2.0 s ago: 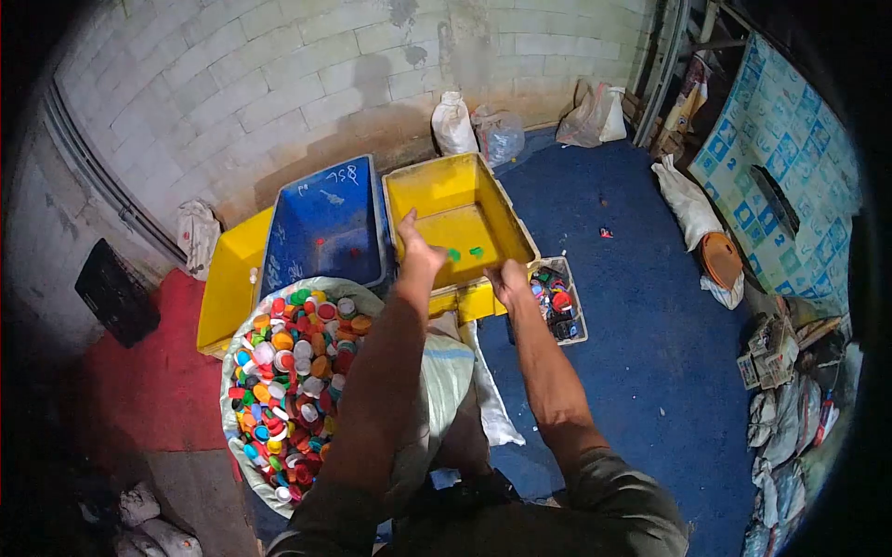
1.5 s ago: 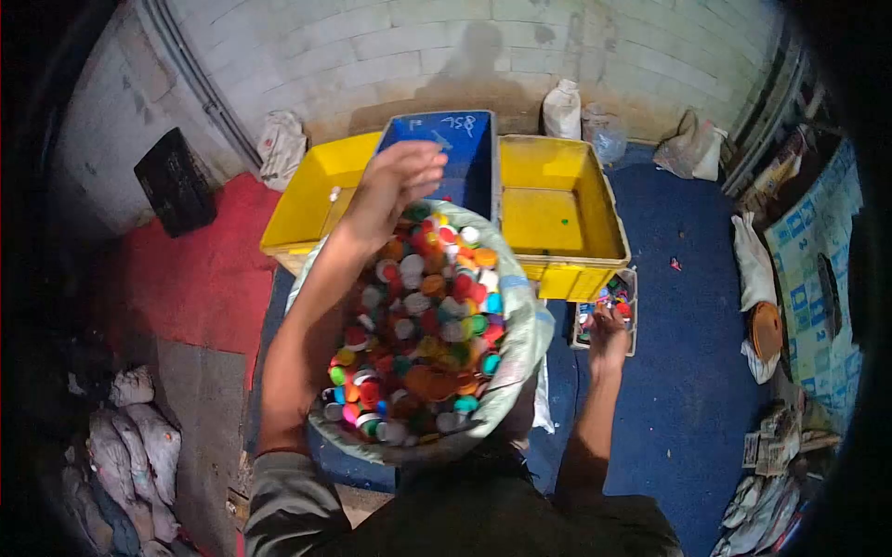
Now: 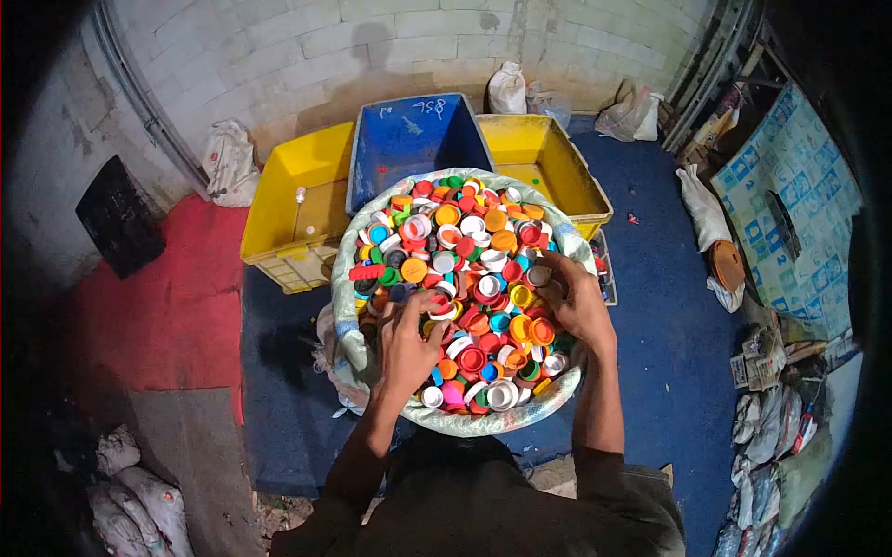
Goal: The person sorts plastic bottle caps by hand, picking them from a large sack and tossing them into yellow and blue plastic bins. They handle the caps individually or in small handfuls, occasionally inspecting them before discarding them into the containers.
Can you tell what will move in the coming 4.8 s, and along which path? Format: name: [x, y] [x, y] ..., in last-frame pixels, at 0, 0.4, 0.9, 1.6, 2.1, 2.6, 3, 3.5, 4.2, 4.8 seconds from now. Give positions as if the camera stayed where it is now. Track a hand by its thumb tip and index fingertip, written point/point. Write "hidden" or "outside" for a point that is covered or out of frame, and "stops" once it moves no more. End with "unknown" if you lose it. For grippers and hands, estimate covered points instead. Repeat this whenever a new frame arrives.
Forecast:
handful of white bottle caps: hidden hidden [418, 305] [396, 356] [384, 384] [400, 384] [411, 384] [315, 386] [274, 263] hidden
handful of white bottle caps: [539, 274] [543, 274] [584, 352] [502, 398] [506, 397] [545, 373] [549, 365] [411, 382] [291, 261] hidden
left hand: [443, 324]/[433, 297] [442, 321]/[439, 297] [401, 308]/[402, 295] [394, 336]/[393, 307] [408, 372]/[412, 349] [439, 408]/[425, 383] [412, 390]/[403, 372] [296, 368]/[314, 359] [263, 249]/[276, 247] [274, 249]/[286, 249]
right hand: [544, 292]/[546, 255] [545, 289]/[550, 253] [607, 343]/[590, 326] [509, 413]/[511, 370] [509, 407]/[512, 367] [568, 369]/[546, 348] [579, 355]/[550, 349] [440, 358]/[399, 359] [300, 249]/[292, 245] [289, 258]/[294, 244]

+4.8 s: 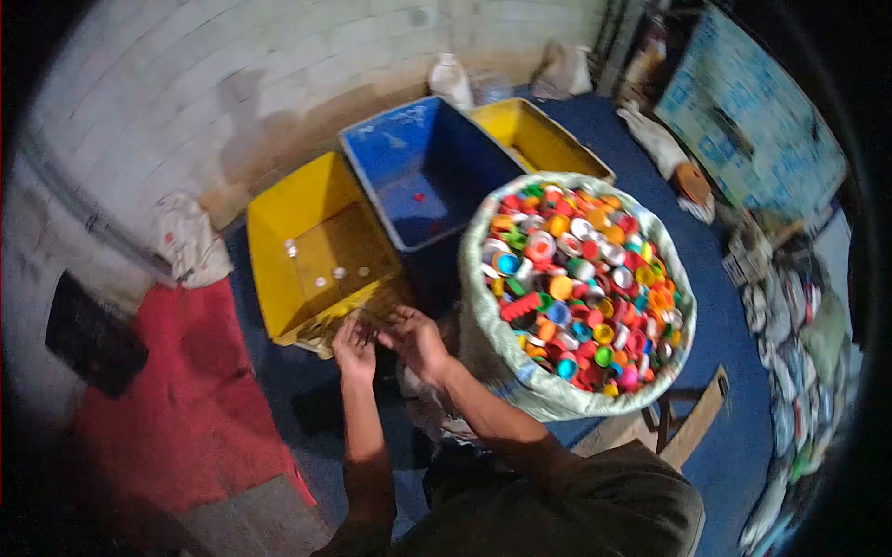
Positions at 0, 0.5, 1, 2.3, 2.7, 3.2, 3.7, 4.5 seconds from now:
red ridged plastic piece with red caps: [520, 306] [520, 306] [517, 304] hidden hidden [549, 310] [562, 337] [558, 307]
handful of red bottle caps: hidden hidden hidden [677, 320] [674, 346] hidden hidden [633, 266]
left hand: [344, 321]/[355, 314] [516, 320]/[501, 301] [540, 303]/[525, 284] [581, 313]/[577, 297] [583, 315]/[585, 294] [575, 302]/[570, 296] [572, 311]/[571, 295] [566, 315]/[559, 270]
right hand: [398, 325]/[387, 307] [553, 445]/[547, 418] [636, 412]/[636, 384] [686, 321]/[679, 304] [661, 344]/[664, 330] [641, 346]/[648, 315] [625, 342]/[623, 300] [648, 252]/[629, 253]

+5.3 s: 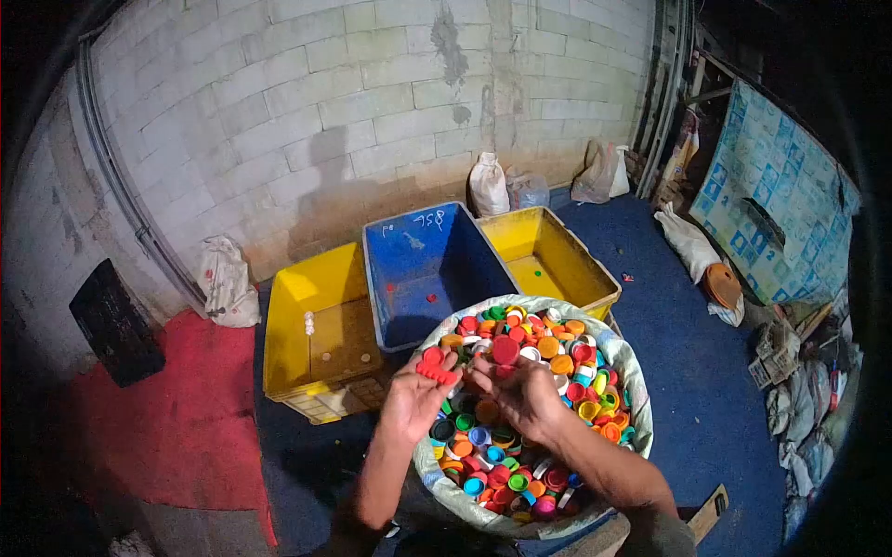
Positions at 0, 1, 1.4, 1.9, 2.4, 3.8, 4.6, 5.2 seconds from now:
handful of white bottle caps: hidden hidden hidden hidden hidden hidden [482, 460] [508, 457]
left hand: [432, 381]/[440, 349] [400, 365]/[393, 347] [505, 418]/[490, 397] [534, 397]/[508, 381] [525, 401]/[507, 381] [493, 468]/[473, 449] [487, 457]/[465, 434] [489, 466]/[495, 428]
right hand: [503, 375]/[489, 354] [576, 335]/[576, 311] [657, 383]/[657, 361] [651, 405]/[649, 387] [620, 404]/[614, 388] [642, 383]/[627, 367] [640, 395]/[642, 381] [603, 386]/[581, 360]

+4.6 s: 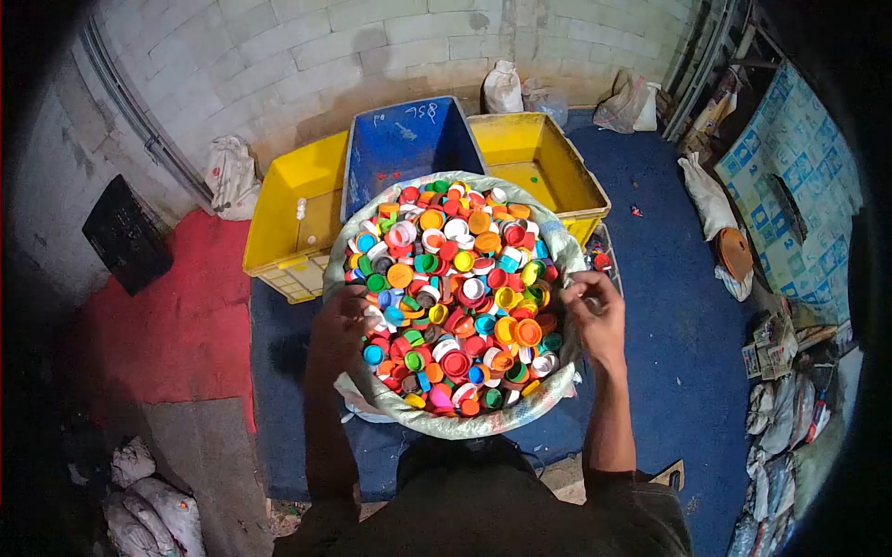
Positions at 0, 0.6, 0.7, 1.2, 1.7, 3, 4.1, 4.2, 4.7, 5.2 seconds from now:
handful of white bottle caps: [374, 320] [382, 314] [385, 314] [375, 318] [261, 331] hidden hidden hidden hidden hidden
handful of white bottle caps: hidden hidden hidden [523, 248] [313, 302] hidden hidden hidden hidden hidden
yellow-orange bottle caps: hidden hidden hidden hidden hidden hidden [402, 274] [402, 274] [390, 267] [396, 334]
left hand: [377, 318]/[362, 290] [349, 312]/[382, 283] [354, 307]/[387, 281] [351, 317]/[369, 293] [255, 322]/[265, 305] [279, 279]/[281, 268] [401, 291]/[396, 251] [402, 291]/[397, 252] [397, 280]/[385, 250] [380, 303]/[399, 311]
right hand: [566, 294]/[572, 278] [527, 274]/[503, 238] [525, 272]/[501, 237] [520, 268]/[515, 225] [305, 272]/[296, 275] [279, 365]/[281, 325] [490, 420]/[484, 385] [493, 416]/[485, 380] [492, 407]/[492, 375] [546, 363]/[556, 331]

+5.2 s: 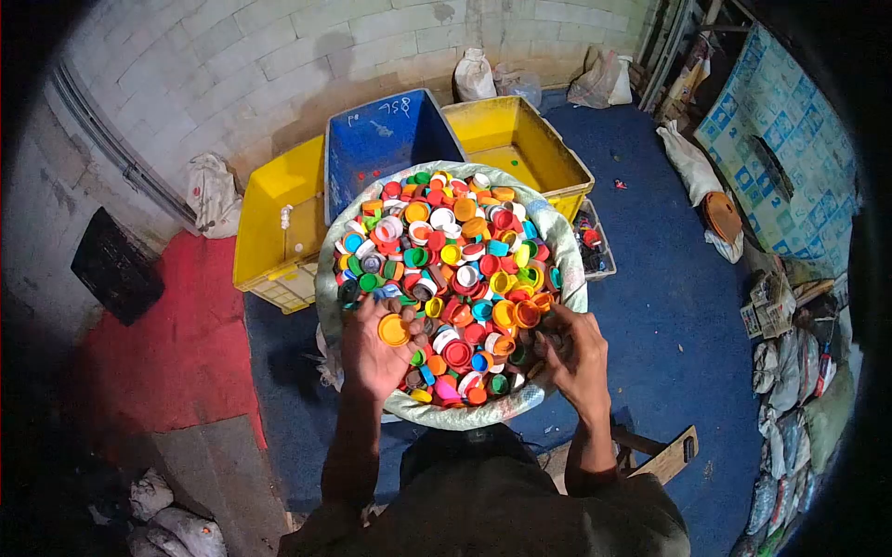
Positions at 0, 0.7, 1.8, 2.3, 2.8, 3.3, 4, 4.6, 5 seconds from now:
yellow-orange bottle caps: [393, 330] [447, 353] [420, 340] [373, 330] [334, 255] hidden hidden hidden hidden
orange bottle caps: [527, 315] [530, 319] [509, 316] [506, 288] [412, 244] hidden hidden hidden hidden
left hand: [374, 301]/[394, 306] [481, 341]/[475, 327] [399, 327]/[426, 301] [347, 323]/[371, 299] [302, 243]/[337, 231] [304, 143]/[330, 129] [353, 283]/[350, 265] [487, 296]/[472, 284] [514, 297]/[496, 283]
right hand: [548, 342]/[555, 309] [534, 339]/[541, 311] [518, 332]/[524, 297] [524, 284]/[512, 261] [425, 222]/[407, 224] [415, 122]/[415, 124] [580, 271]/[583, 245] [545, 255]/[532, 221] [545, 246]/[542, 206]

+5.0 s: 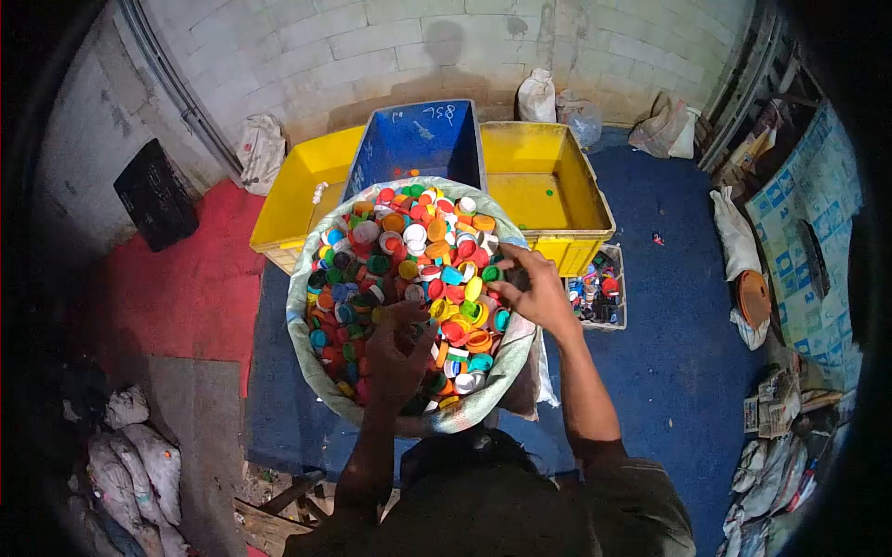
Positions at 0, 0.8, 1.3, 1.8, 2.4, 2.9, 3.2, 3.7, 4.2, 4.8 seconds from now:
handful of green bottle caps: hidden hidden hidden [314, 245] [316, 264] [318, 277] [329, 274] [351, 249] [582, 242] hidden
handful of green bottle caps: [491, 274] [486, 305] [456, 322] [417, 281] [411, 269] [407, 260] [405, 255] [565, 282] [616, 266] hidden
left hand: [433, 328]/[419, 309] [341, 300]/[327, 286] [374, 272]/[373, 237] [305, 240]/[317, 227] [291, 279]/[289, 273] [330, 283]/[313, 261] [339, 284]/[326, 259] [348, 231]/[368, 225] [576, 220]/[582, 224] [507, 126]/[522, 132]
right hand: [498, 286]/[503, 244] [503, 302]/[482, 285] [480, 316]/[462, 294] [400, 292]/[396, 272] [356, 275]/[356, 246] [354, 271]/[360, 230] [383, 264]/[400, 225] [582, 270]/[566, 259] [624, 256]/[618, 250] [608, 242]/[607, 235]

